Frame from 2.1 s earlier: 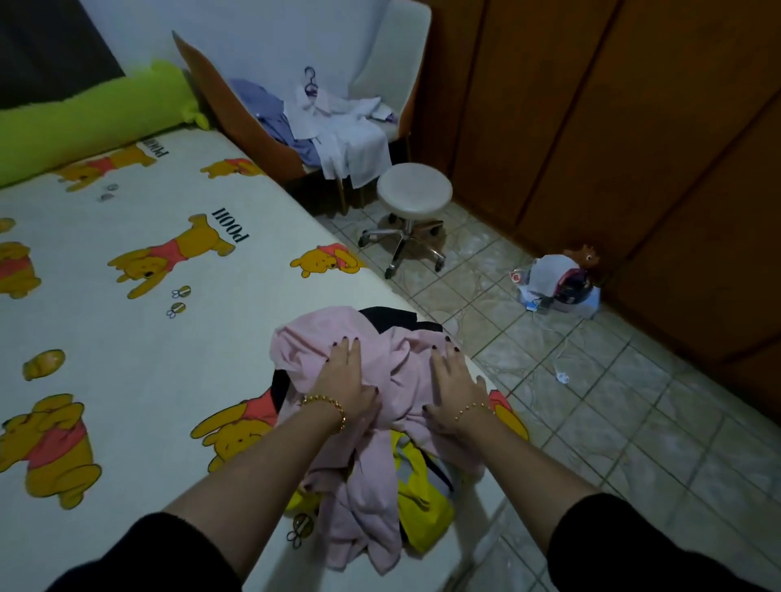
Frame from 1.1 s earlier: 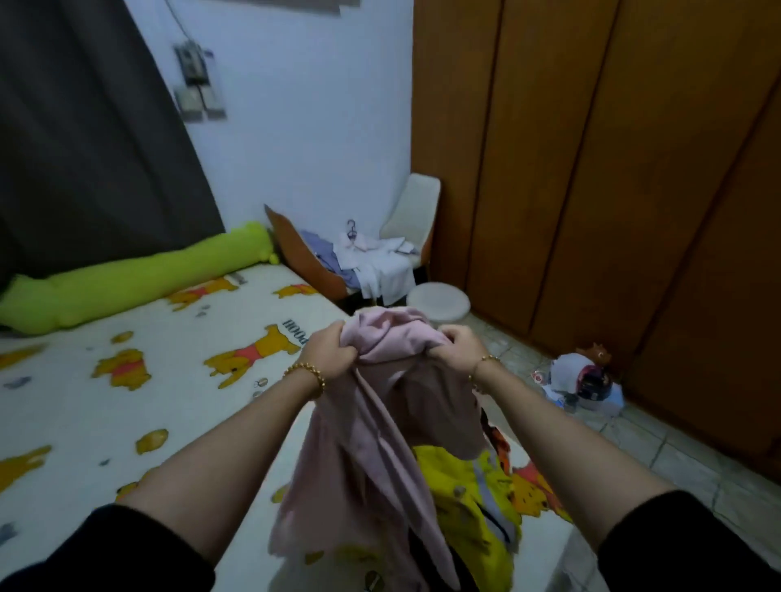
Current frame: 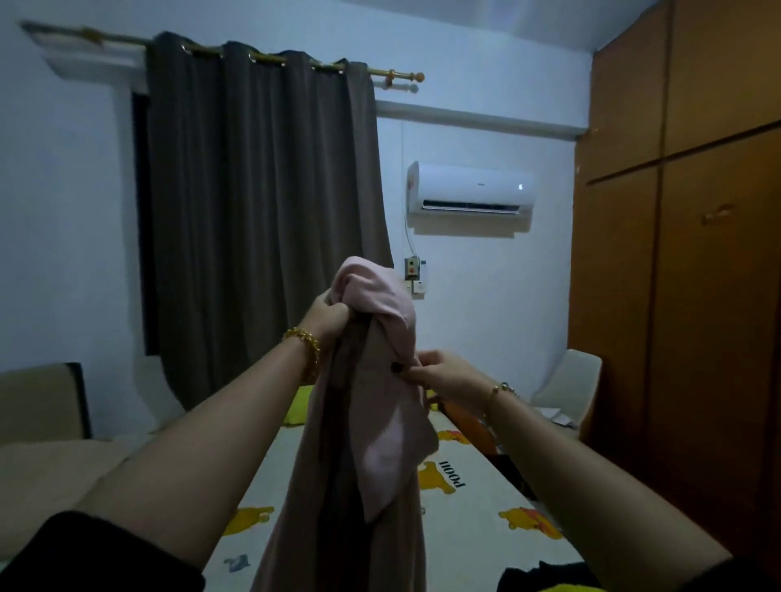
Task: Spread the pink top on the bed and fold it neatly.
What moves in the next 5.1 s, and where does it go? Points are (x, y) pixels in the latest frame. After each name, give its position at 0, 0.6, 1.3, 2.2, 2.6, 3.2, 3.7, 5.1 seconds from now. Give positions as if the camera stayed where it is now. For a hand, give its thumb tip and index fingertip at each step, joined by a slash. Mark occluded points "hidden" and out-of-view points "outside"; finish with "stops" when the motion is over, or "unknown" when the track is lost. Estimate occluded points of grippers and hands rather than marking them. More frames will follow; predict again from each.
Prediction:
pink long-sleeved top: (366, 433) (379, 516) (39, 510) outside (153, 449) (221, 433) (170, 434) (142, 452)
left hand: (347, 314)/(362, 298) (273, 357)/(297, 340) (9, 287)/(20, 285) outside/(16, 344) (46, 310)/(60, 315) (149, 341)/(139, 310) (69, 319)/(78, 321) (142, 338)/(155, 346)
right hand: (393, 369)/(394, 377) (361, 318)/(352, 321) (208, 315)/(188, 330) (128, 311)/(124, 320) (271, 293)/(264, 289) (301, 329)/(288, 311) (292, 297)/(288, 304) (179, 371)/(168, 369)

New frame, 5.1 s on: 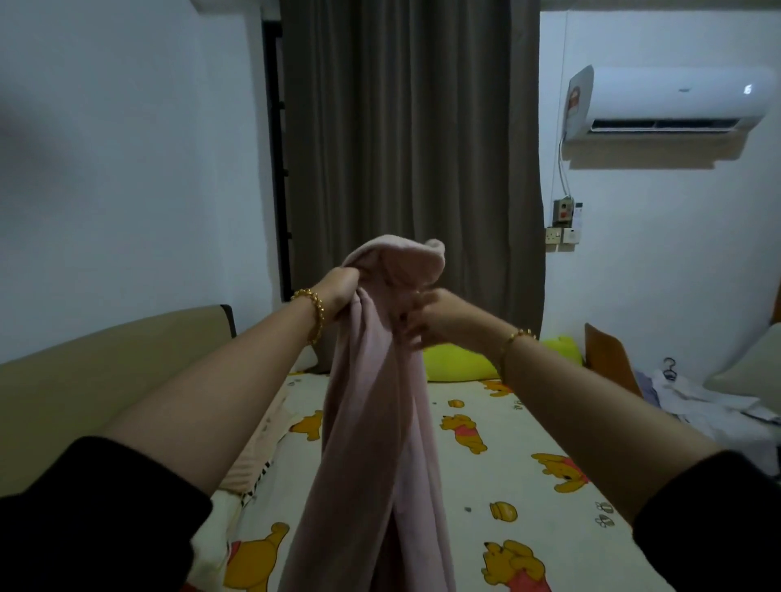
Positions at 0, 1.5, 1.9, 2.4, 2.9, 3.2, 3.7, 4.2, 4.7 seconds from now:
pink long-sleeved top: (376, 427) (455, 462) (425, 441) (397, 422) (428, 436) (456, 453) (510, 524) (514, 431) (482, 502)
left hand: (358, 280)/(376, 291) (393, 339)/(390, 334) (339, 348)/(355, 331) (279, 266)/(305, 268) (350, 327)/(315, 333) (317, 342)/(322, 337) (424, 446)/(398, 372) (396, 337)/(394, 336) (379, 443)/(389, 376)
right hand: (410, 326)/(397, 323) (400, 278)/(402, 290) (451, 281)/(466, 292) (512, 291)/(508, 292) (541, 304)/(528, 312) (582, 311)/(560, 312) (566, 415)/(564, 369) (621, 328)/(595, 324) (548, 403)/(551, 372)

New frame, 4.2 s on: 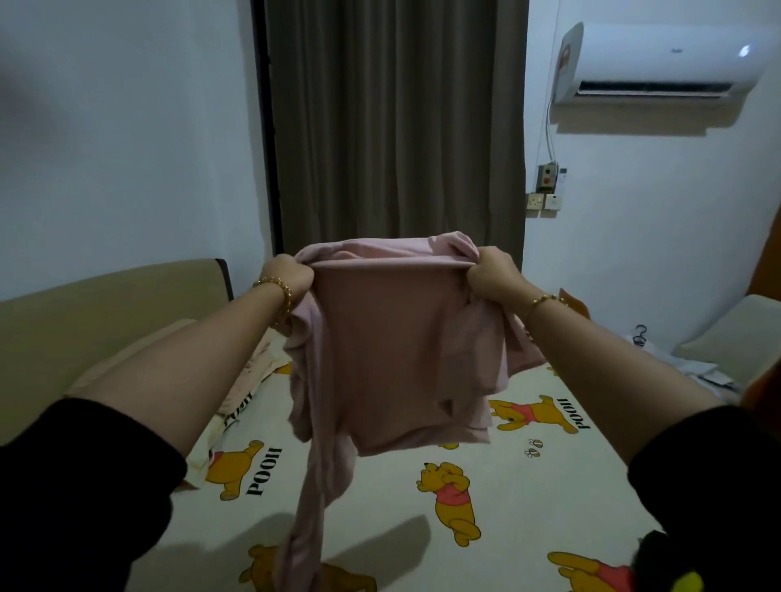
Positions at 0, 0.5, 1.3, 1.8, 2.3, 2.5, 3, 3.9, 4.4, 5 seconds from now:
pink long-sleeved top: (390, 348) (362, 397) (359, 356) (369, 234) (375, 429) (376, 451) (375, 477) (367, 536) (357, 537) (341, 530)
left hand: (301, 273)/(306, 273) (284, 351)/(303, 306) (319, 324)/(319, 314) (325, 236)/(327, 221) (303, 480)/(321, 460) (287, 520)/(312, 498) (264, 583)/(283, 556) outside (248, 591)/(239, 590) (215, 552)/(219, 545)
right hand: (478, 272)/(467, 270) (424, 330)/(433, 308) (420, 310)/(420, 310) (416, 236)/(414, 227) (437, 487)/(437, 471) (454, 520)/(450, 508) (466, 549)/(467, 550) outside (367, 583)/(363, 564) (293, 501)/(281, 489)

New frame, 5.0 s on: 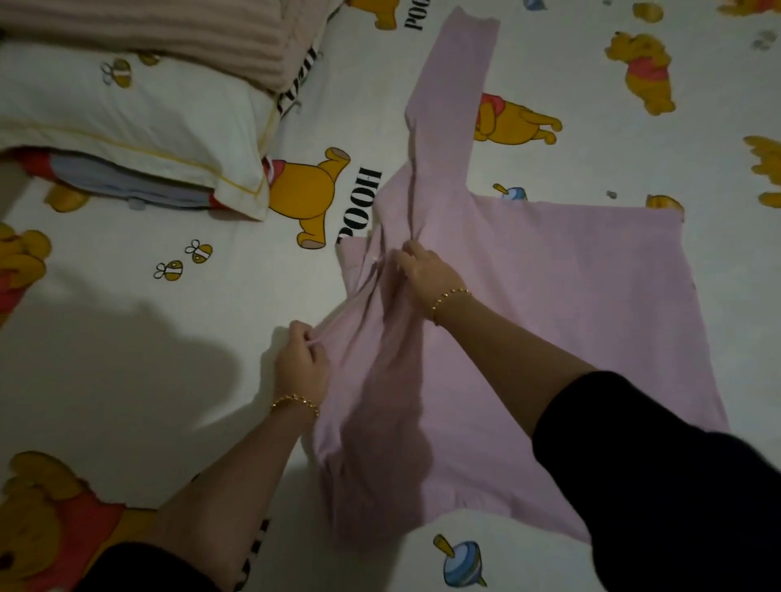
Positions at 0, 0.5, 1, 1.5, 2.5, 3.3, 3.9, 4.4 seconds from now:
pink long-sleeved top: (506, 354) (498, 353) (491, 350) (484, 340) (474, 326) (485, 324) (489, 328) (489, 348)
left hand: (311, 344)/(315, 338) (279, 346)/(286, 338) (268, 353)/(277, 344) (253, 347)/(260, 356) (345, 472)/(334, 479) (342, 507)/(354, 525) (377, 591)/outside outside
right hand: (418, 281)/(396, 256) (369, 242)/(363, 231) (351, 250)/(347, 234) (319, 217)/(316, 215) (410, 498)/(421, 506) (403, 576)/(412, 549) (435, 580)/(407, 577) outside

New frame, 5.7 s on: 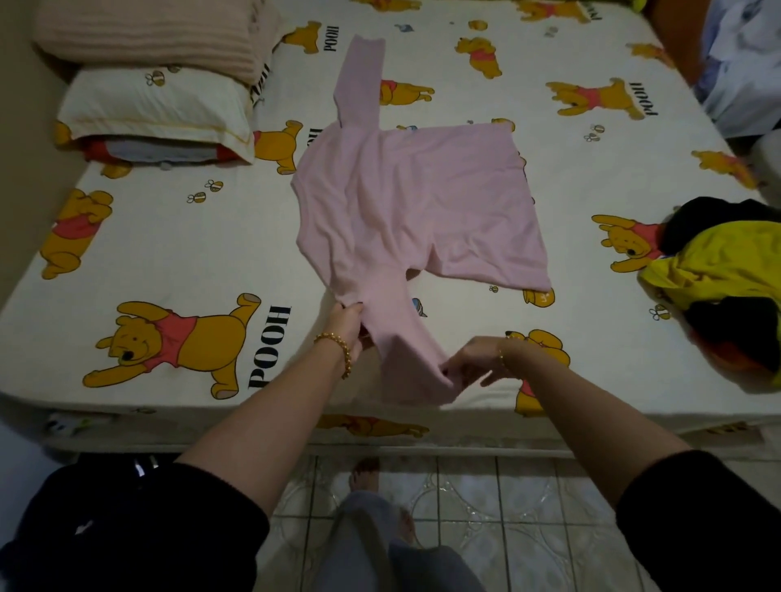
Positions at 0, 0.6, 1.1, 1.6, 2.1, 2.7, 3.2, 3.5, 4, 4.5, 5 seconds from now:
pink long-sleeved top: (409, 205) (414, 214) (422, 215) (420, 212) (420, 212) (420, 212) (412, 199) (404, 205) (346, 207) (356, 214) (356, 214)
left hand: (365, 307)/(363, 297) (457, 394)/(456, 394) (487, 468)/(480, 459) (463, 463)/(453, 446) (409, 364)/(408, 355) (280, 230)/(280, 231) (299, 227)/(303, 255) (272, 228)/(271, 237) (203, 211)/(208, 227) (236, 217)/(233, 221) (385, 279)/(376, 270)
right hand: (443, 369)/(444, 377) (494, 426)/(497, 424) (543, 455)/(536, 451) (549, 451)/(544, 437) (518, 367)/(503, 359) (367, 200)/(357, 199) (324, 182)/(309, 171) (310, 189)/(298, 176) (253, 163)/(251, 155) (306, 180)/(301, 175) (436, 252)/(447, 252)

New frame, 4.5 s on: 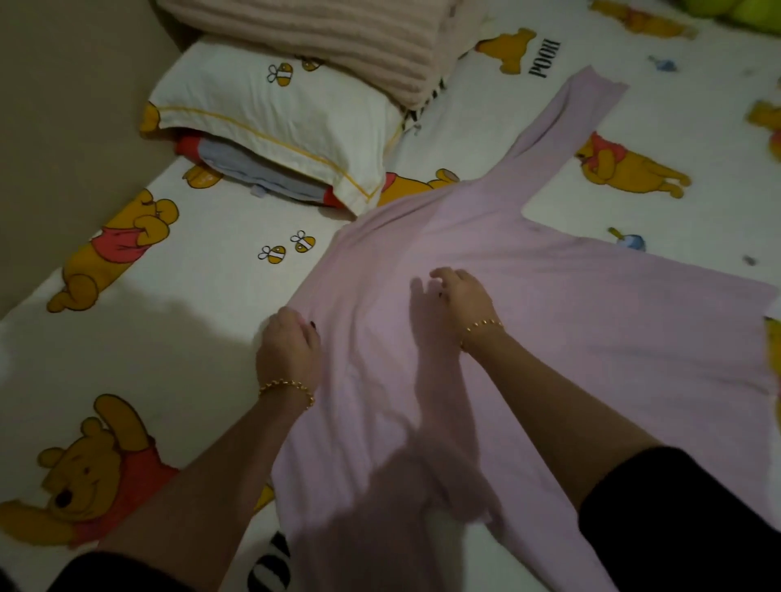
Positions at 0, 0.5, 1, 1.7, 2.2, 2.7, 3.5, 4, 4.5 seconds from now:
pink long-sleeved top: (500, 360) (500, 360) (504, 379) (545, 416) (556, 393) (573, 369) (565, 345) (538, 305) (533, 268)
left hand: (309, 323)/(302, 326) (516, 590)/(506, 562) (452, 511)/(466, 483) (569, 503)/(568, 500) (614, 410)/(610, 409) (636, 289)/(627, 278) (645, 245)/(638, 238) (513, 164)/(498, 164) (513, 130)/(499, 145)
right hand: (438, 291)/(433, 275) outside outside outside outside/(777, 470) (779, 335)/outside outside (594, 168)/(603, 173) (593, 134)/(584, 143)

